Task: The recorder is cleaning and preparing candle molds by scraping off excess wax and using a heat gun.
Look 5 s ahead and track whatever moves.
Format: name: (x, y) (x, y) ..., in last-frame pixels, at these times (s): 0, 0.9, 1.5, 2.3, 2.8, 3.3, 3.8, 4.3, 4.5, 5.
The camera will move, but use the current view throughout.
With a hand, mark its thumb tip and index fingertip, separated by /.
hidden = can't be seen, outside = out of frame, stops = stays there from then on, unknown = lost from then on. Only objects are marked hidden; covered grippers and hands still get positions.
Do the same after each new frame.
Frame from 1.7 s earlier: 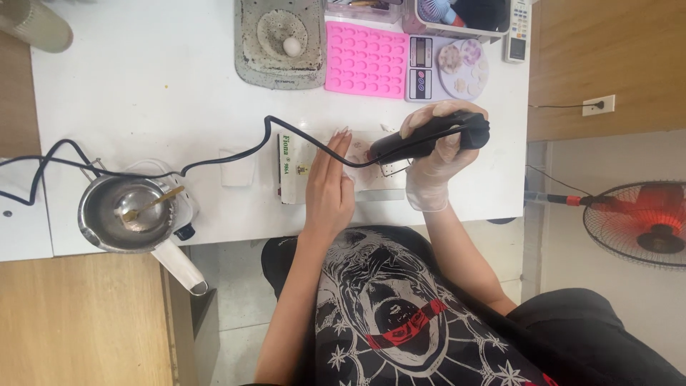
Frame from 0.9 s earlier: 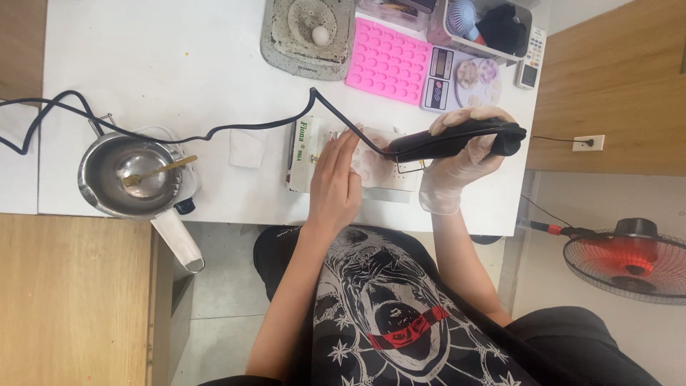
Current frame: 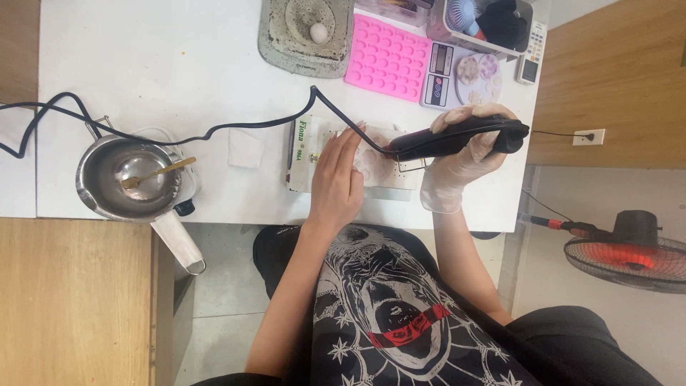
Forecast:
black heat gun with red nozzle: (458, 139) (459, 138) (459, 138) (459, 139) (460, 138) (460, 139) (482, 142) (487, 144) (479, 128) (425, 75)
right hand: (491, 139)/(483, 114) (491, 138)/(483, 114) (494, 138)/(483, 113) (494, 137)/(483, 115) (495, 137)/(483, 115) (496, 139)/(484, 116) (520, 144)/(507, 121) (529, 142)/(516, 119) (517, 120)/(501, 100) (444, 41)/(424, 42)

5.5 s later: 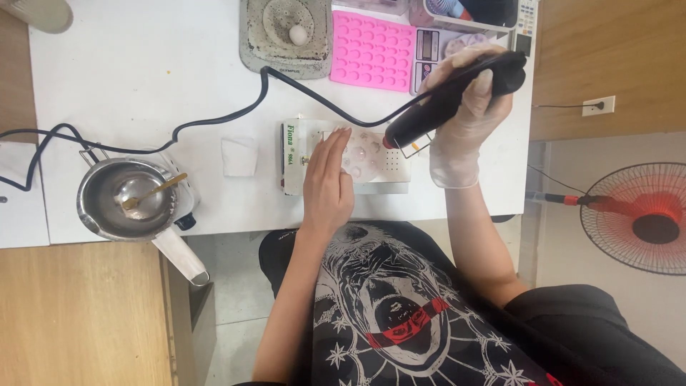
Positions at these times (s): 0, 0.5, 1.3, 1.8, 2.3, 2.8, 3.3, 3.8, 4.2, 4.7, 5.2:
black heat gun with red nozzle: (452, 101) (454, 105) (430, 84) (431, 86) (429, 86) (424, 92) (423, 95) (419, 102) (418, 103) (411, 106) (412, 115)
left hand: (339, 171)/(344, 132) (339, 172)/(344, 132) (336, 172)/(342, 132) (336, 173)/(342, 133) (336, 173)/(342, 133) (335, 173)/(340, 134) (325, 133)/(339, 104) (316, 135)/(337, 115) stops
right hand: (484, 78)/(463, 66) (484, 86)/(465, 74) (458, 64)/(442, 43) (456, 63)/(443, 47) (460, 68)/(442, 48) (453, 71)/(435, 54) (453, 76)/(436, 57) (452, 81)/(433, 61) (451, 85)/(434, 62) (438, 86)/(421, 70) (440, 98)/(421, 80)

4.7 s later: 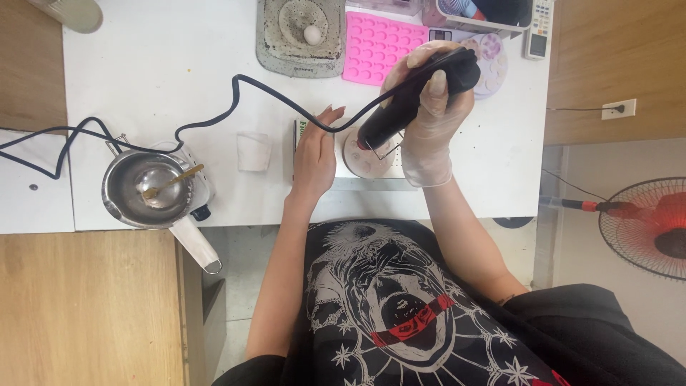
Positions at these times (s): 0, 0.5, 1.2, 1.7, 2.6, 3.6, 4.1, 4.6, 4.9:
black heat gun with red nozzle: (413, 99) (414, 108) (411, 111) (409, 112) (416, 132) stops
right hand: (438, 78)/(424, 64) (440, 90)/(424, 74) (438, 92)/(420, 76) (433, 94)/(417, 78) (444, 131)/(429, 101) stops

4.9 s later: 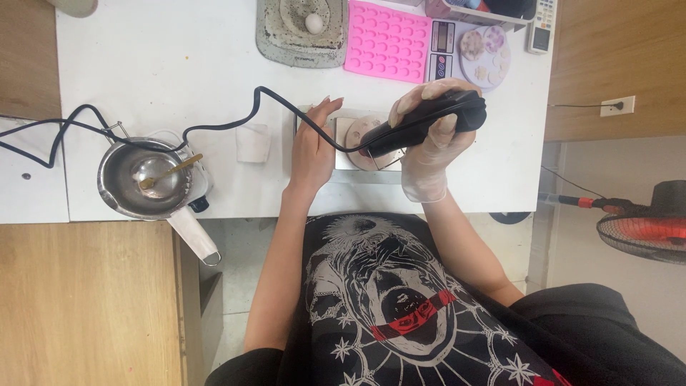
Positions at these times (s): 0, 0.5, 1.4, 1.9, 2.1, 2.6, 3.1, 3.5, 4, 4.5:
black heat gun with red nozzle: (421, 124) (431, 116) (285, 42) (233, 16) (208, 58) (223, 58) stops
yellow-handled scraper: hidden hidden (430, 133) (430, 133) (430, 133) (430, 133) (430, 133) (432, 126) (511, 131) (465, 151)
left hand: (324, 126)/(341, 101) (316, 128)/(335, 105) (281, 220)/(290, 186) (298, 238)/(301, 221) (305, 252)/(303, 232) (320, 230)/(322, 218) (366, 206)/(341, 173) (402, 189)/(357, 139) (404, 175)/(357, 126) (399, 166)/(358, 128)
right hand: (450, 124)/(436, 92) (463, 115)/(451, 81) unknown

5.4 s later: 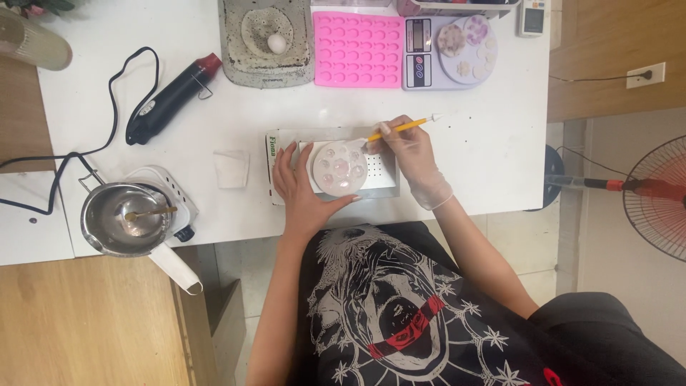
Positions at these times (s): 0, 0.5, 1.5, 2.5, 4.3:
yellow-handled scraper: (397, 129) (376, 119) (377, 121) (290, 161) (378, 105)
round translucent flower mold: (340, 168) (339, 170) (339, 170) hidden (348, 152)
left hand: (358, 200)/(311, 148) (354, 198)/(312, 156) (354, 198)/(313, 156) (234, 253)/(215, 242) unknown
right hand: (384, 126)/(380, 134) (364, 118)/(363, 126) (363, 123)/(363, 132) (291, 151)/(282, 161) (364, 106)/(365, 115)

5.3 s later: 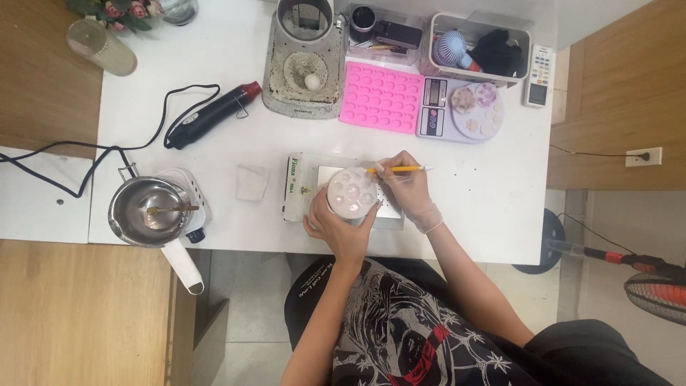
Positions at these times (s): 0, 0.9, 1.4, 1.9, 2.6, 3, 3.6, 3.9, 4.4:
yellow-handled scraper: (397, 168) (400, 168) (395, 173) (388, 174) (385, 173) (393, 163) (288, 194) (228, 229) (229, 245)
left hand: (378, 205)/(323, 190) (373, 211)/(325, 181) (373, 210)/(323, 181) (373, 209)/(323, 181) (370, 210)/(321, 179) (368, 212)/(318, 180) (179, 282)/(157, 287) (204, 263)/(227, 256) (207, 255)/(236, 254)
right hand: (380, 167)/(386, 170) (385, 164)/(389, 169) (379, 170)/(383, 171) (371, 172)/(376, 176) (367, 173)/(374, 176) (383, 159)/(389, 167) (278, 194)/(281, 198) (212, 234)/(213, 229) (221, 244)/(216, 239)

